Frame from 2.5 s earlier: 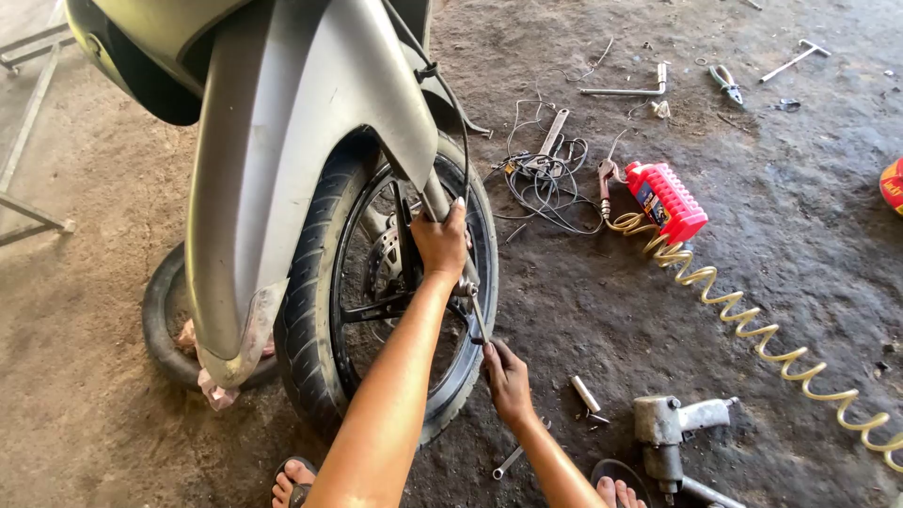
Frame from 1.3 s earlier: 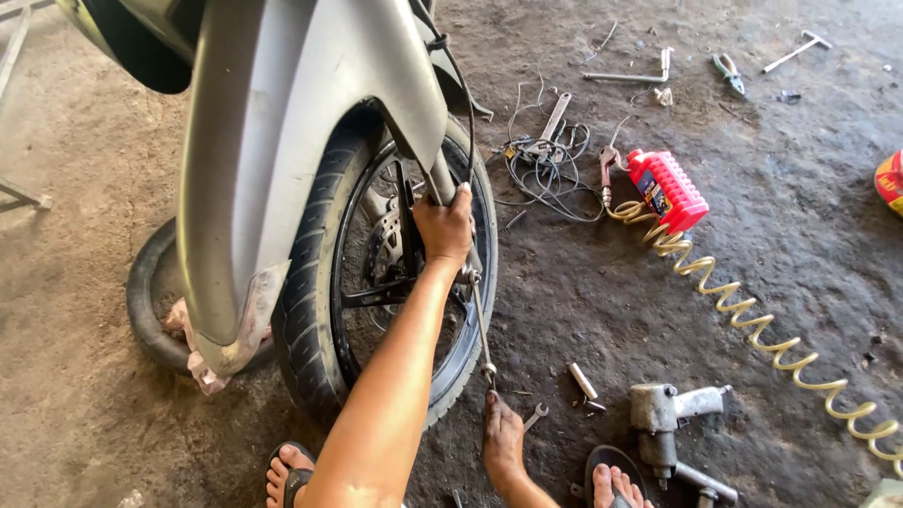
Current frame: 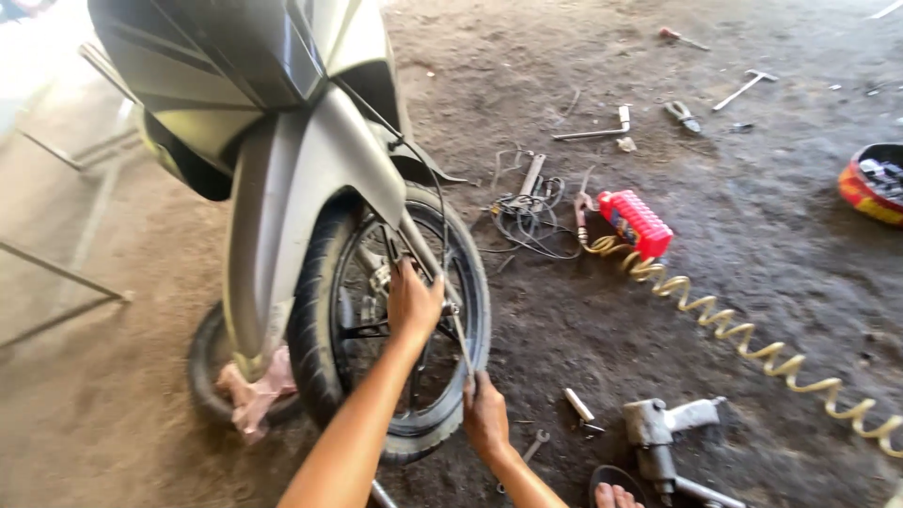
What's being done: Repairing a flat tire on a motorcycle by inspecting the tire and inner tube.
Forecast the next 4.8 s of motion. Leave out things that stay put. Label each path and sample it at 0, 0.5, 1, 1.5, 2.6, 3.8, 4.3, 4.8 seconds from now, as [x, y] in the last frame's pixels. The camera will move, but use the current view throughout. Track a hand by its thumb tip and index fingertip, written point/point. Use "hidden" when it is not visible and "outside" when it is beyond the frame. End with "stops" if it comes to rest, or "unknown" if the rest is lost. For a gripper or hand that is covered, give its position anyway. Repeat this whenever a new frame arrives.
motorcycle front wheel: [395, 317] [402, 318] [407, 321] [396, 314] [402, 310] [414, 314] stops
shorter combination wrench: [461, 341] [537, 356] [554, 331] [558, 327] [563, 316] stops
longer combination wrench: hidden [514, 433] [530, 380] [542, 380] [542, 373] [478, 225] [445, 231] [437, 231]
left hand: [439, 274]/[409, 258] [374, 341]/[348, 305] [387, 421]/[334, 424] [445, 434]/[422, 427] [384, 408]/[346, 405] [368, 368]/[327, 365] [372, 375]/[330, 373] [371, 353]/[312, 360]
right hand: [468, 379]/[472, 379] [522, 357]/[523, 375] [570, 326]/[560, 330] [593, 354]/[581, 353] [571, 378]/[567, 363] [505, 221]/[498, 226] [446, 216]/[437, 226] [440, 208]/[431, 220]

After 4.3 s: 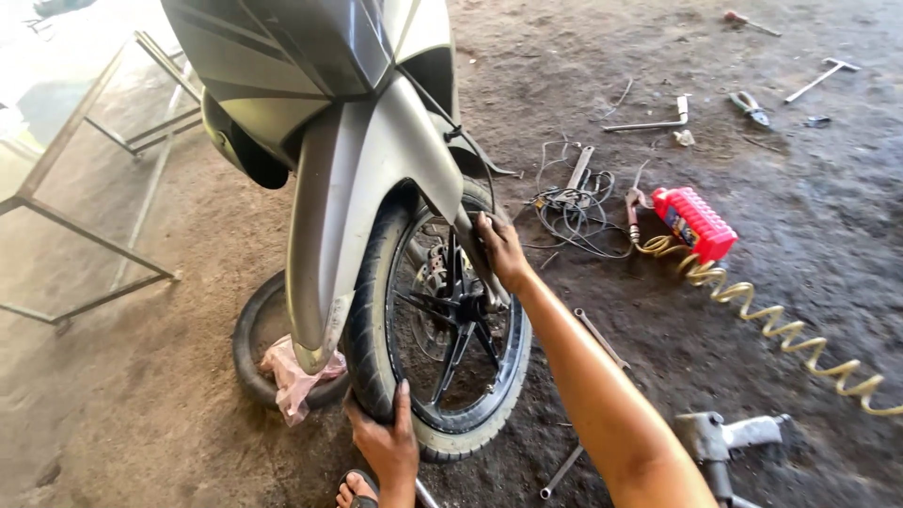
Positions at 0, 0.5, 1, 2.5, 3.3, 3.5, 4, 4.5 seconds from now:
longer combination wrench: [480, 233] [472, 233] [469, 232] [470, 233] [469, 232] [502, 217] [588, 317] [572, 328]
left hand: [400, 384]/[357, 378] [400, 360]/[339, 365] [409, 390]/[385, 392] [403, 378]/[380, 378] [403, 374]/[374, 376] [404, 367]/[367, 367] [402, 413]/[359, 404] [382, 373]/[333, 359]
right hand: [481, 218]/[471, 228] [476, 210]/[465, 221] [475, 211]/[466, 222] [475, 211]/[464, 224] [474, 214]/[465, 221] [520, 205]/[508, 210] [610, 323]/[603, 334] [445, 418]/[461, 416]

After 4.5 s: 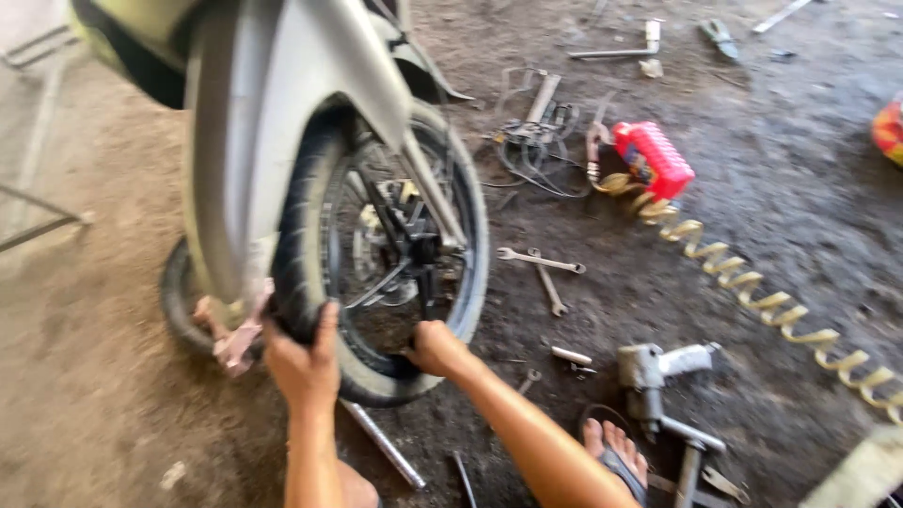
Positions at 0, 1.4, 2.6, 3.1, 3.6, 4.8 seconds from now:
motorcycle front wheel: [384, 254] [373, 256] [370, 260] [366, 258] [369, 254] [385, 253]
small valve core tool: [583, 370] [583, 370] [583, 370] [583, 370] [583, 370] [406, 334]
left hand: [333, 305]/[276, 291] [321, 304]/[278, 295] [322, 305]/[285, 292] [319, 307]/[289, 295] [321, 304]/[274, 294] [381, 321]/[384, 316]
right hand: [404, 353]/[421, 350] [580, 373]/[585, 388] [414, 342]/[413, 340] [411, 340]/[410, 336] [491, 320]/[498, 320] [410, 324]/[413, 322]

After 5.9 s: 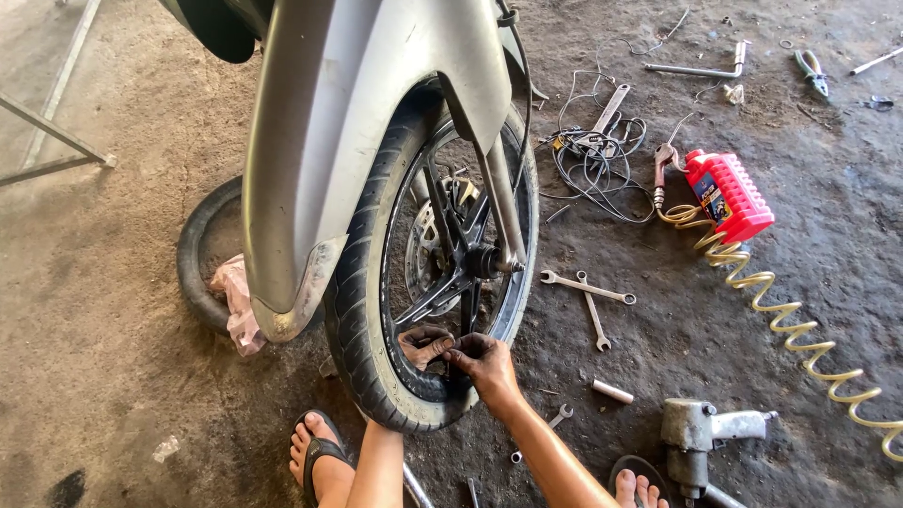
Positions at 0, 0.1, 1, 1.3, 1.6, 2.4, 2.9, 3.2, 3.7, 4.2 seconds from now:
right hand: [446, 355]/[450, 351] [447, 358]/[450, 353] [452, 353]/[448, 348] [449, 353]/[449, 347] [450, 354]/[450, 348] [450, 352]/[449, 348] [447, 356]/[446, 349] [448, 353]/[451, 351] [454, 354]/[460, 357] [460, 341]/[440, 326]

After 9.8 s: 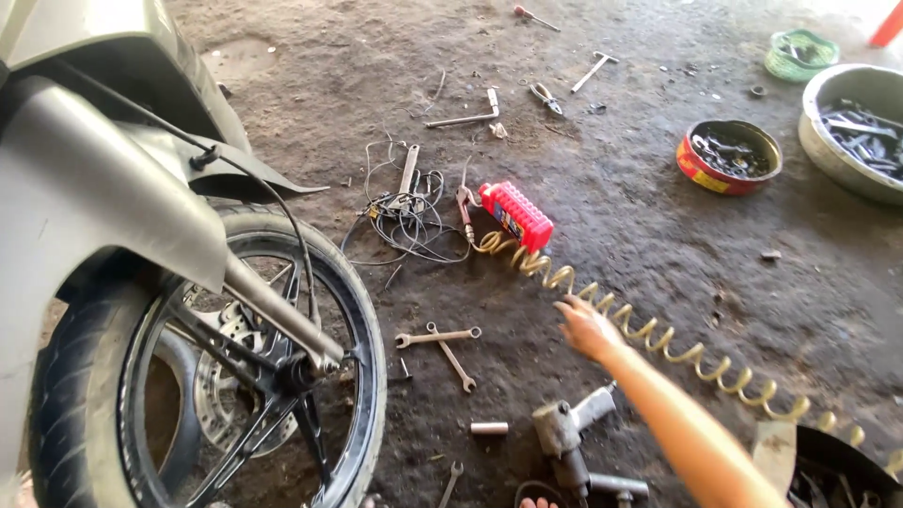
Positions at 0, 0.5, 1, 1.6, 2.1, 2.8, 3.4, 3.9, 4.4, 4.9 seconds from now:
red air blow gun: [464, 202] [464, 202] [475, 249] [462, 443] [452, 477] [480, 450] [581, 381] stops
yellow coiled air hose: [663, 343] [624, 296] [631, 309] [697, 412] outside outside outside outside outside outside
right hand: [560, 329]/[556, 302] [501, 256]/[491, 223] [501, 302]/[511, 293] [514, 466]/[503, 413] outside/[511, 502] outside outside/[620, 488] outside outside outside

